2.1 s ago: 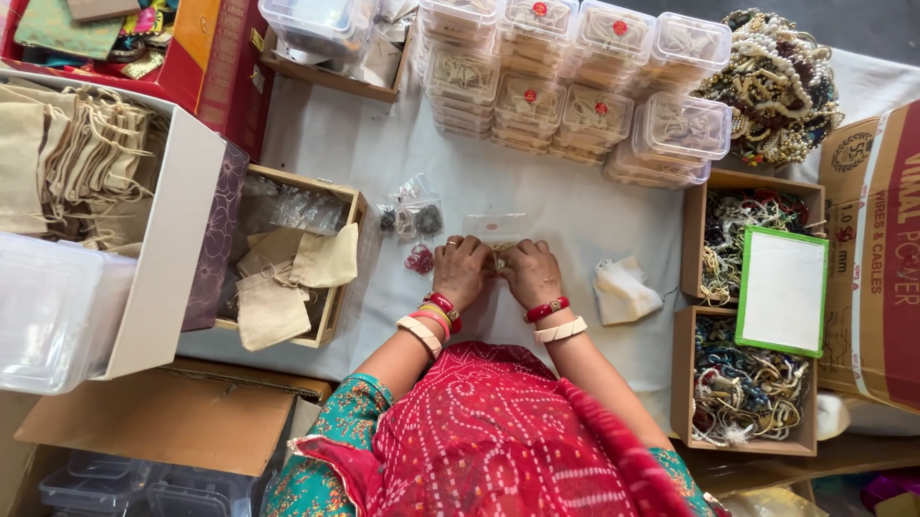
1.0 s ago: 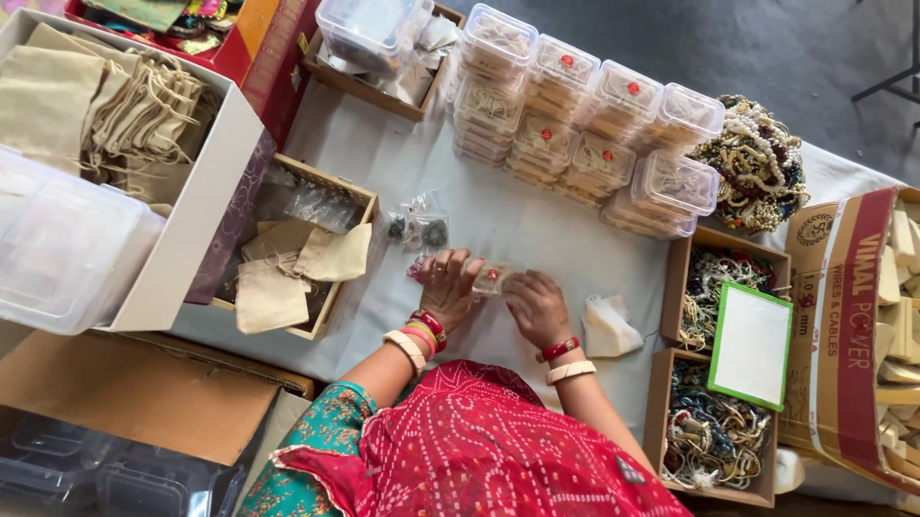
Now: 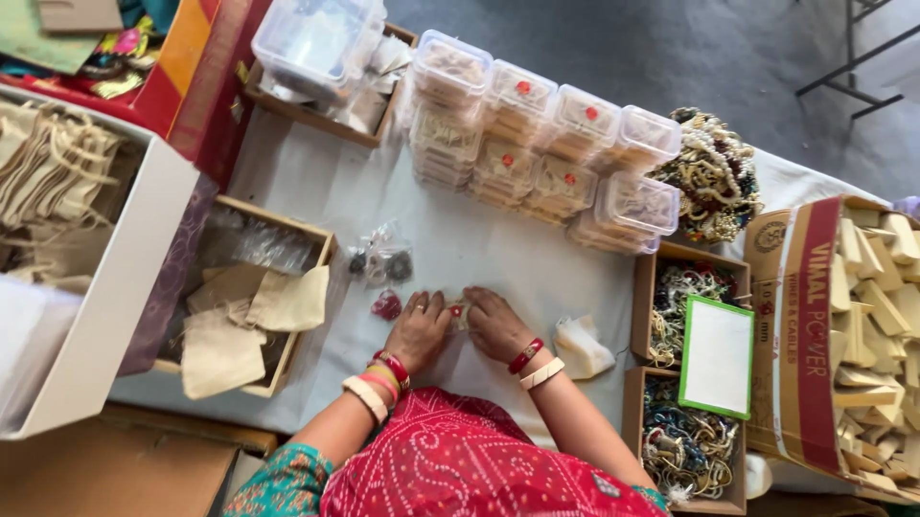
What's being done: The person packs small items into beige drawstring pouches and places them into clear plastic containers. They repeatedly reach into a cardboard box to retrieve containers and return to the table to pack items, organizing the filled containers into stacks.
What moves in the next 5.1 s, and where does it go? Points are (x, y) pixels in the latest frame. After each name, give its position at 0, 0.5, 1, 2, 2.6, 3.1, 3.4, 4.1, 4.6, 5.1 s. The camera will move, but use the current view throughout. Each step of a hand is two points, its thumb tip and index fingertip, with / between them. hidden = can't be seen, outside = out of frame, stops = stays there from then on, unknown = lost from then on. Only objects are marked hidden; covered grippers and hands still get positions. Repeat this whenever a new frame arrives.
clear plastic container with red sticker: (457, 314) (504, 167) (513, 156) (510, 148) stops
beige drawstring pouch: (289, 299) (289, 299) (289, 299) (254, 321) (428, 313) (432, 314) (434, 317) (452, 328) (380, 285) (394, 290)
small plastic packet of dark beads: (398, 264) (398, 264) (398, 264) (398, 264) (398, 264) (398, 264) (398, 264) (398, 264) (403, 254) (438, 257)
left hand: (442, 325)/(442, 310) (442, 351)/(440, 308) (441, 358)/(445, 318) (342, 314)/(327, 291) (402, 312)/(409, 302) (468, 341)/(460, 329) (460, 328)/(458, 328) (459, 340)/(456, 306) (392, 295)/(370, 269) (405, 300)/(382, 275)
right hand: (473, 330)/(468, 314) (512, 200)/(521, 185) (517, 195)/(528, 174) (449, 378)/(446, 365) (465, 353)/(453, 329) (469, 347)/(464, 335) (465, 343)/(464, 336) (471, 322)/(466, 315) (411, 251)/(403, 228) (435, 259)/(444, 254)

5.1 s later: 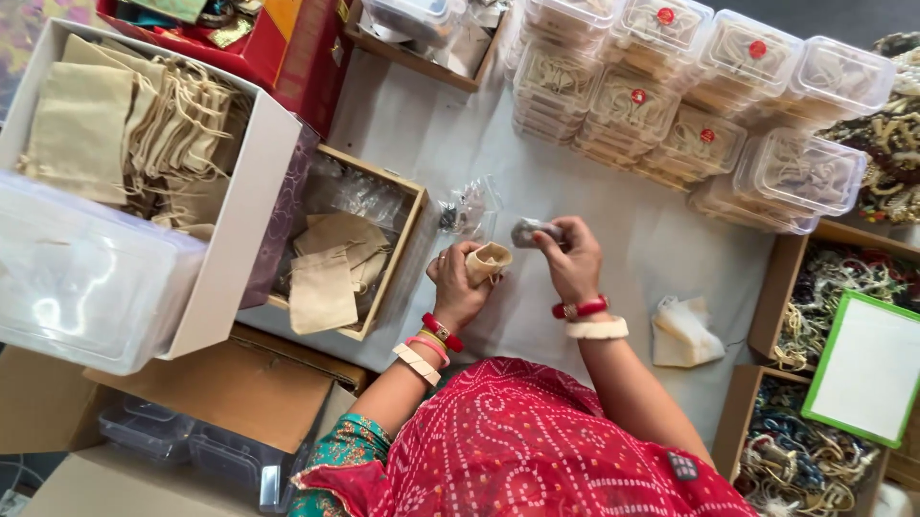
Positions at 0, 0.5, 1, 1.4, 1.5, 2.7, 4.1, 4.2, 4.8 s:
beige drawstring pouch: (486, 263) (479, 304) (501, 327) (513, 333) (519, 337) (553, 308) (548, 309) (547, 310) (566, 310)
small plastic packet of dark beads: (535, 233) (530, 307) hidden hidden hidden hidden hidden hidden hidden
left hand: (496, 275)/(475, 248) (536, 326)/(528, 284) (527, 332)/(529, 287) (525, 300)/(523, 302) (532, 301)/(536, 305) (531, 264)/(546, 266) (513, 308)/(510, 315) (508, 306)/(506, 312) (549, 342)/(552, 309)
right hand: (532, 236)/(543, 231) (530, 308)/(542, 304) (534, 322)/(540, 309) (538, 334)/(542, 325) (552, 329)/(554, 319) (595, 310)/(586, 304) (604, 358)/(601, 352) (616, 361)/(613, 352) (636, 380)/(631, 380)

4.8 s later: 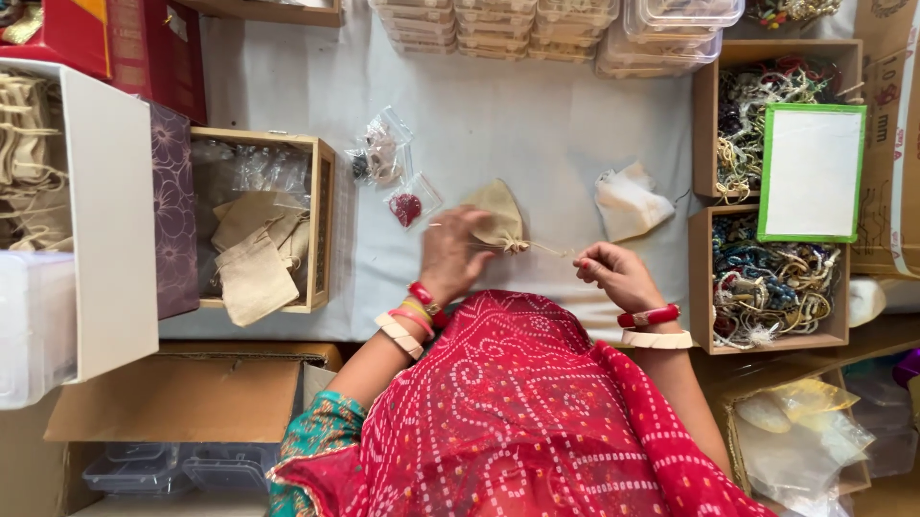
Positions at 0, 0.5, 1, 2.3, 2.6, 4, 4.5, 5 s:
beige drawstring pouch: (496, 215) (498, 215) (499, 212) (452, 235) (447, 248) (454, 270) (454, 270) (488, 198)
brown cardboard box with flaps: (180, 445) (180, 445) (180, 445) (180, 445) (180, 445) (158, 450) (179, 436) (179, 436)
left hand: (487, 252)/(478, 217) (529, 250)/(529, 223) (520, 240)/(514, 232) (469, 242)/(462, 238) (470, 244)/(460, 241) (202, 495)/(202, 479) (188, 492)/(172, 493) outside
right hand: (584, 263)/(580, 265) (584, 224)/(578, 232) (681, 234)/(677, 233) (487, 243)/(483, 229) (484, 242)/(493, 211) unknown

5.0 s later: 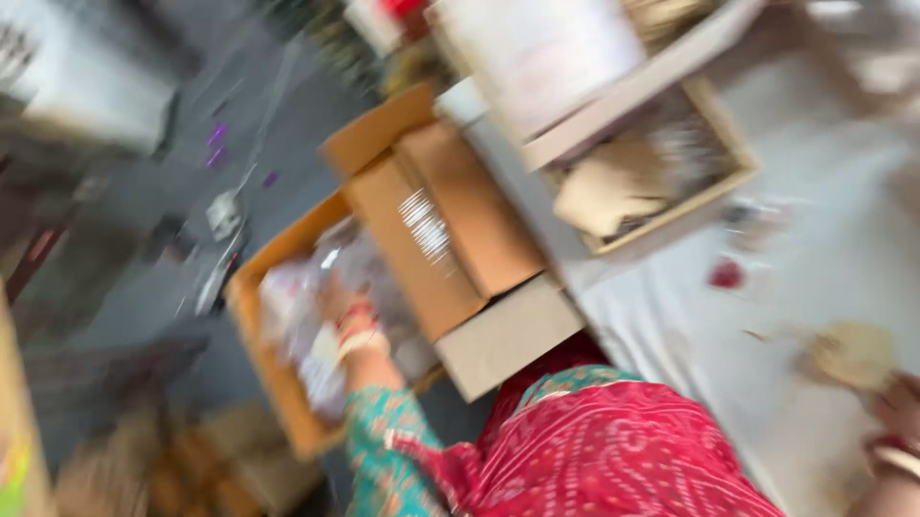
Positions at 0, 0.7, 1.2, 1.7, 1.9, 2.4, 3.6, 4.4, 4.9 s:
beige drawstring pouch: (854, 355) outside outside stops
clear hinged plastic container: hidden (489, 119) (883, 442) (851, 456) (867, 456) outside (874, 436) (907, 481) outside
white wiping cloth: outside outside outside outside outside (916, 465) outside outside outside
left hand: (368, 284)/(331, 267) (534, 218)/(537, 190) (816, 414)/(874, 410) (843, 492)/(874, 422) (836, 480)/(873, 424) (877, 489)/outside (909, 372)/outside outside outside
right hand: (898, 376)/(888, 369) (862, 364)/(901, 358) (899, 491)/outside (915, 475)/(869, 456) outside outside outside outside (913, 510)/outside

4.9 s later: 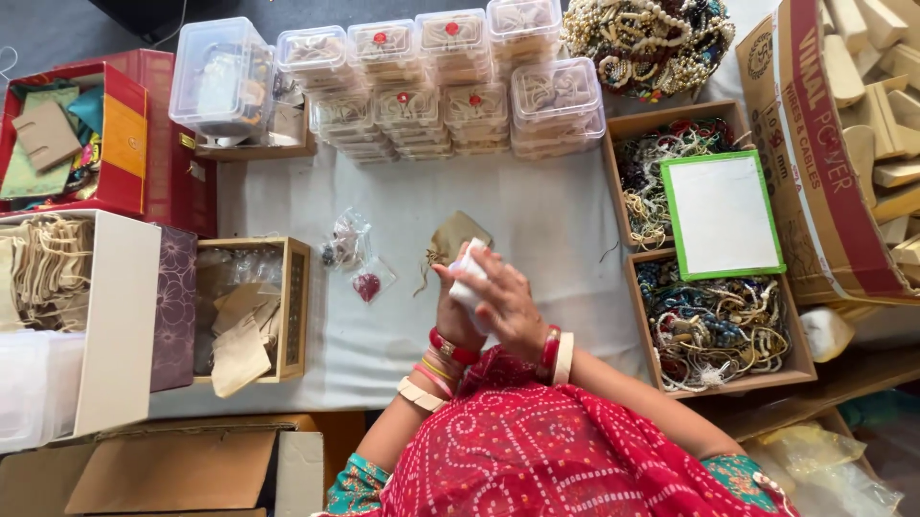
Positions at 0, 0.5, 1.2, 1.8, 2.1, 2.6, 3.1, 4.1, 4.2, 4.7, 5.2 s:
clear hinged plastic container: (463, 276) (492, 297) (469, 264) (465, 263) (456, 262) (456, 271) (437, 269) (462, 268) (471, 268) (516, 253) (527, 243)
white wiping cloth: (470, 280) (521, 250) (464, 291) (464, 280) (473, 269) (494, 293) (560, 316) stops
white board with green border: (722, 213) (722, 213) (722, 213) (722, 213) (722, 213) (722, 213) (716, 188) (786, 207) stops
left hand: (436, 264)/(479, 241) (475, 277)/(458, 257) (433, 270)/(457, 254) (429, 248)/(453, 230) (434, 253)/(447, 233) (421, 251)/(434, 233) (417, 271)/(399, 256) (444, 268)/(427, 252) (451, 277)/(434, 255) (447, 291)/(424, 264) (445, 256)/(444, 245)
right hand: (473, 316)/(460, 275) (518, 255)/(517, 242) (471, 308)/(472, 285) (467, 293)/(462, 297) (489, 268)/(477, 259) (503, 304)/(492, 300) (642, 225)/(668, 199) (585, 241)/(598, 216) (522, 268)/(535, 233) (532, 241)/(528, 241) (544, 246)/(559, 215)

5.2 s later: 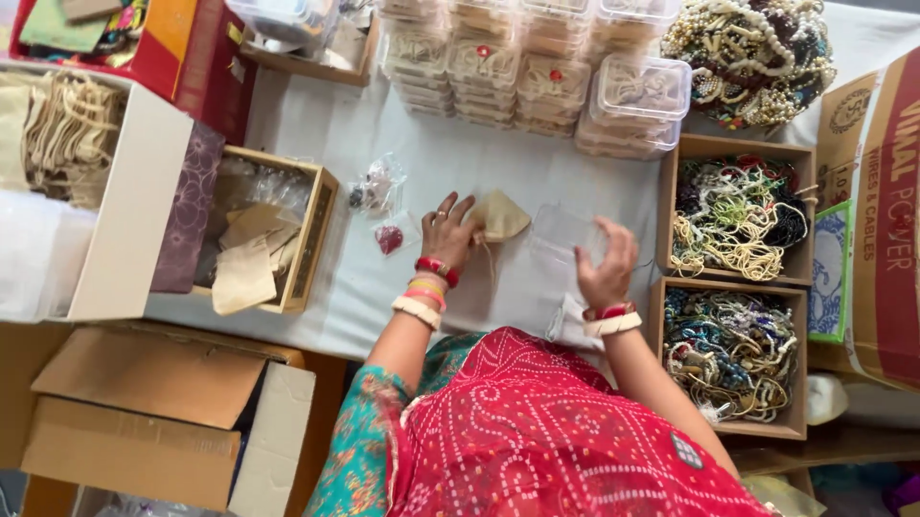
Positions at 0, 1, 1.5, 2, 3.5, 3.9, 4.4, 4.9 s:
beige drawstring pouch: (497, 217) (557, 264) (554, 258) (550, 261) (540, 259) stops
clear hinged plastic container: (563, 241) (560, 253) (559, 251) (557, 255) (550, 253) stops
left hand: (475, 233)/(477, 221) (539, 280)/(552, 245) (542, 282)/(556, 270) (537, 279)/(546, 275) (523, 276)/(509, 272) (523, 247)/(521, 253) (526, 257)/(520, 250) (522, 257)/(519, 255)
right hand: (579, 249)/(605, 222) (560, 288)/(582, 260) (564, 274)/(583, 267) (589, 273)/(606, 254) (557, 276)/(552, 264) (561, 273)/(549, 264) (560, 276)/(546, 264) (558, 282)/(542, 270)

